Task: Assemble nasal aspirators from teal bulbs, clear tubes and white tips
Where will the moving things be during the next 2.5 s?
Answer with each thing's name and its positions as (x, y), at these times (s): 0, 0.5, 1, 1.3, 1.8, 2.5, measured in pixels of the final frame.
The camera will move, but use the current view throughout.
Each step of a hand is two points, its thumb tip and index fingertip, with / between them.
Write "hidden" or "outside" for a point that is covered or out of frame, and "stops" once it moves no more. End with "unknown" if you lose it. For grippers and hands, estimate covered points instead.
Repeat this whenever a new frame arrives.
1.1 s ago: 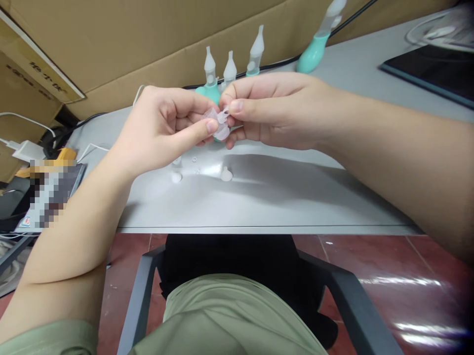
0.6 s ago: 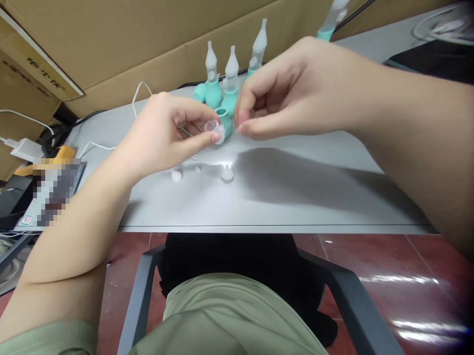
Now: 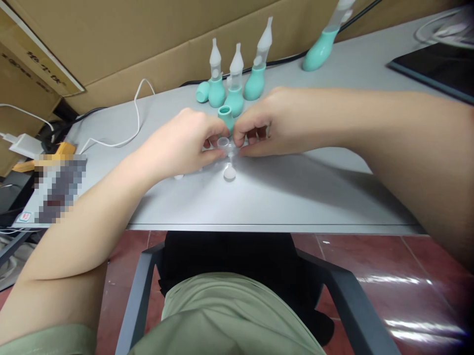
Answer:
white aspirator tip: (230, 172) (233, 171) (224, 127) (225, 98) (223, 97) (222, 102)
left hand: (216, 151)/(222, 150) (224, 166)/(235, 172) (224, 132)/(199, 142) (237, 117)/(224, 92) (234, 112)/(223, 112) (244, 111)/(222, 121)
right hand: (243, 146)/(243, 151) (240, 117)/(245, 119) (223, 101)/(239, 105) (207, 121)/(224, 101) (207, 108)/(219, 108) (198, 124)/(232, 107)

